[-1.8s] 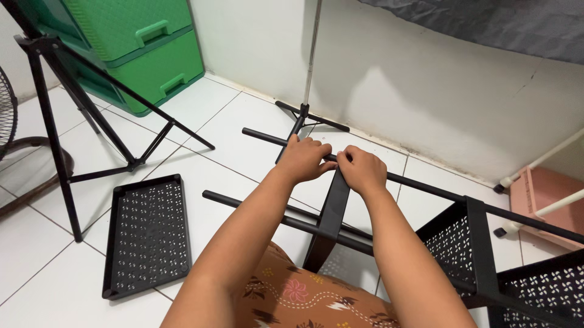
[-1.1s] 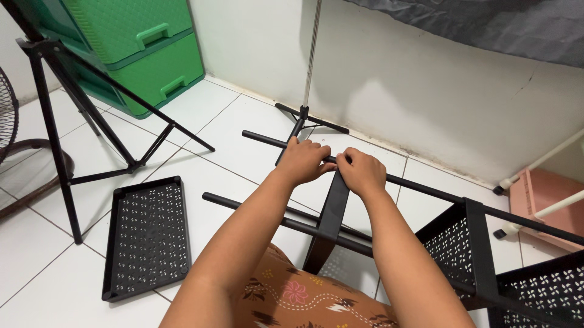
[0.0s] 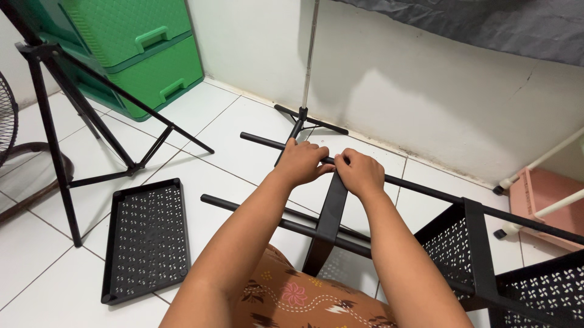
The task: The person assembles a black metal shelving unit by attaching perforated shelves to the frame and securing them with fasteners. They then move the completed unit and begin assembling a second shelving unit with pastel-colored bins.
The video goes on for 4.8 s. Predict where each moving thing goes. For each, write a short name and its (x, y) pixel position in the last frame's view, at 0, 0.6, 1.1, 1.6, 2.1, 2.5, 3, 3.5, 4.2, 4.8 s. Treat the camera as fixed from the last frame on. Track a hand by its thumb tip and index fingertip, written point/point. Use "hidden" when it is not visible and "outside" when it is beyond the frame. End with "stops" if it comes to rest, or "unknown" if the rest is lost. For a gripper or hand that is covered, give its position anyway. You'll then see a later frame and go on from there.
black metal shelving unit: (447, 249) (446, 248) (448, 247) (465, 250) (478, 241) (490, 248) (485, 262) (487, 265) (488, 271) (440, 256)
left hand: (333, 170)/(323, 159) (331, 169)/(324, 159) (335, 167)/(329, 157) (355, 166)/(346, 157) (371, 162)/(363, 150) (374, 155)/(376, 133) (366, 191)/(351, 211) (362, 193)/(352, 212) (360, 193)/(346, 216) (301, 208)/(301, 189)
right hand: (337, 157)/(341, 164) (337, 157)/(340, 163) (340, 155)/(344, 162) (360, 154)/(363, 160) (374, 150)/(377, 156) (384, 160)/(390, 142) (386, 200)/(403, 179) (381, 201)/(400, 184) (380, 204)/(398, 187) (312, 207)/(305, 176)

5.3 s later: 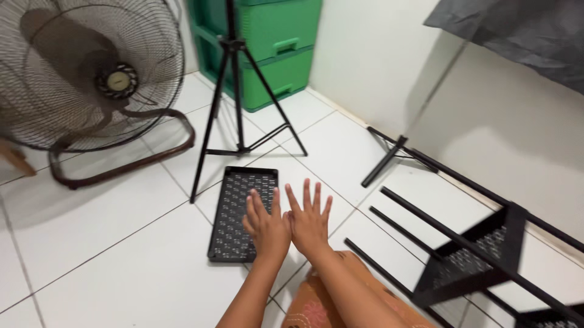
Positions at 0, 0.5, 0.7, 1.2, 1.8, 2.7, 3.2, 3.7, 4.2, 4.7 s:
black metal shelving unit: (543, 292) (543, 292) (543, 292) (543, 292) (543, 292) outside outside outside stops
black perforated shelf tray: (245, 213) (247, 204) (246, 205) (254, 194) (331, 190) (371, 209) stops
left hand: (287, 215)/(275, 192) (282, 236)/(268, 222) (282, 239)/(274, 225) (283, 208)/(281, 211) (350, 172)/(340, 165) (388, 174)/(377, 182) (393, 176)/(385, 160) (393, 175)/(389, 160) (394, 176)/(393, 164) (396, 177)/(394, 164)
right hand: (290, 215)/(289, 187) (285, 239)/(280, 216) (285, 241)/(279, 219) (290, 206)/(284, 202) (393, 181)/(405, 168) (380, 216)/(385, 206) (381, 217)/(386, 211) (381, 220)/(387, 212) (385, 223)/(389, 213) (387, 220)/(392, 212)

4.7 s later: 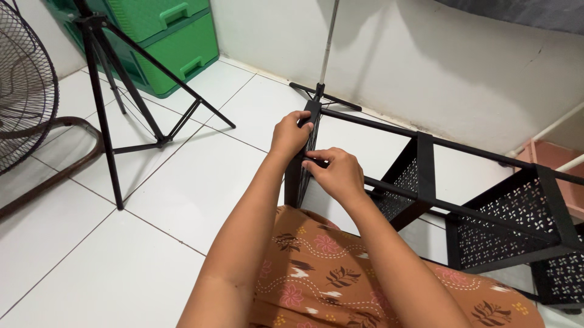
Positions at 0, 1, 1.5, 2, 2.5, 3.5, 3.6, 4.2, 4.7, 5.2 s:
black metal shelving unit: (493, 223) (493, 222) (494, 219) (488, 224) (487, 223) (482, 223) (481, 222) (481, 221) stops
black perforated shelf tray: (299, 160) (300, 163) (300, 168) (301, 167) (305, 165) (311, 161) (312, 161) (310, 174) hidden hidden
left hand: (310, 125)/(307, 114) (312, 125)/(309, 115) (312, 125)/(304, 111) (314, 115)/(302, 116) (316, 105)/(309, 101) (313, 108)/(314, 107) (317, 111)/(314, 109) (327, 116)/(316, 110) (342, 113)/(330, 107) (345, 119)/(333, 116)
right hand: (305, 165)/(309, 157) (305, 163)/(312, 158) (304, 163)/(311, 159) (333, 123)/(337, 108) (322, 119)/(325, 116) (324, 118)/(327, 110) (324, 117)/(327, 109) (327, 114)/(327, 107) (340, 116)/(346, 113) (346, 124)/(347, 125)

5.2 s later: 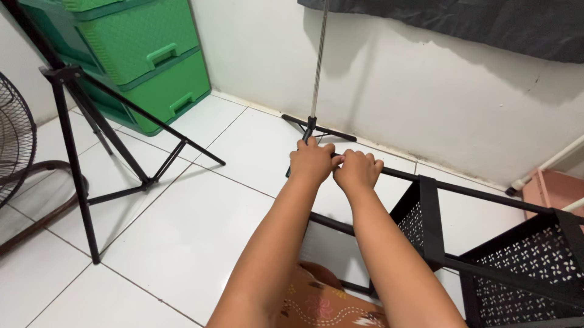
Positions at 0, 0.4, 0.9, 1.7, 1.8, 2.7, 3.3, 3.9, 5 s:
black metal shelving unit: (502, 273) (503, 273) (500, 271) (516, 286) (521, 291) (517, 289) (519, 288) (520, 288) (514, 282)
black perforated shelf tray: hidden hidden (304, 225) (302, 205) stops
left hand: (342, 158)/(329, 154) (344, 163)/(334, 153) (344, 160)/(333, 155) (332, 145)/(318, 131) (320, 160)/(303, 146) (306, 175)/(292, 172) stops
right hand: (344, 163)/(345, 163) (345, 166)/(347, 163) (346, 168)/(353, 149) (319, 237)/(323, 209) (309, 234)/(311, 214) (297, 221)/(306, 214) (297, 221)/(305, 214) (301, 220)/(307, 212) (304, 222)/(309, 210)

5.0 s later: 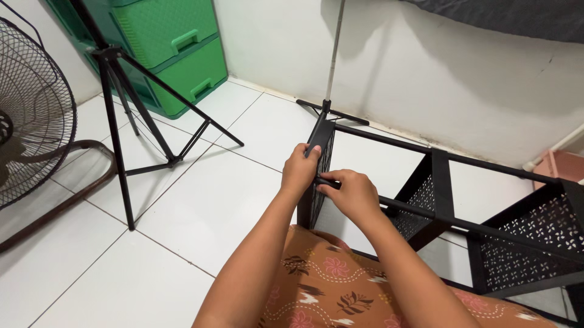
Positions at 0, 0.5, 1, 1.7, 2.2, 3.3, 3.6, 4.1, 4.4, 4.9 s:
black perforated shelf tray: (315, 179) (315, 178) (315, 179) (317, 179) (318, 180) (319, 180) (318, 179) (315, 186) (313, 178) (311, 167)
left hand: (318, 147)/(311, 149) (318, 147)/(310, 149) (319, 148)/(314, 152) (321, 149)/(315, 151) (321, 149)/(316, 151) (330, 161)/(314, 152) (334, 165)/(315, 153) (340, 148)/(318, 131) (366, 133)/(350, 127) (370, 138)/(350, 132)
right hand: (318, 190)/(323, 179) (317, 187)/(321, 177) (320, 187)/(319, 168) (321, 185)/(323, 171) (330, 188)/(336, 178) (329, 191)/(336, 186) (329, 190)/(336, 187) (397, 155)/(409, 139) (402, 162)/(420, 147) (403, 167)/(421, 148)

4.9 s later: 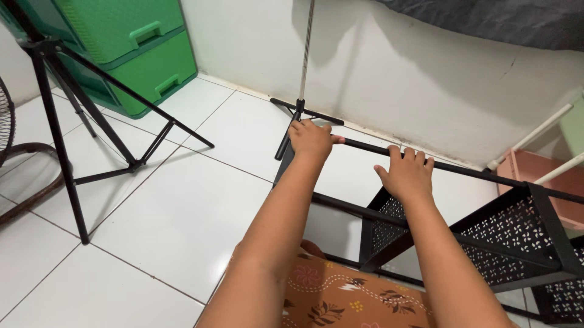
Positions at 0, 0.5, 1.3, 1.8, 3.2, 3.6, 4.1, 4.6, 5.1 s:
black perforated shelf tray: (285, 169) (284, 169) (283, 169) (283, 168) (292, 187) (294, 184) (295, 182) (300, 180) (297, 184)
left hand: (344, 138)/(324, 131) (343, 138)/(323, 128) (342, 138)/(320, 130) (342, 138)/(320, 129) (312, 128)/(297, 119) (315, 125)/(306, 129) (318, 126)/(311, 125) (305, 149)/(300, 152) (305, 153)/(296, 154)
right hand: (376, 168)/(393, 148) (379, 172)/(394, 148) (380, 173)/(393, 147) (380, 172)/(394, 147) (352, 158)/(361, 141) (332, 139)/(335, 141) (332, 141)/(336, 135) (326, 197)/(336, 193) (320, 189)/(334, 197)

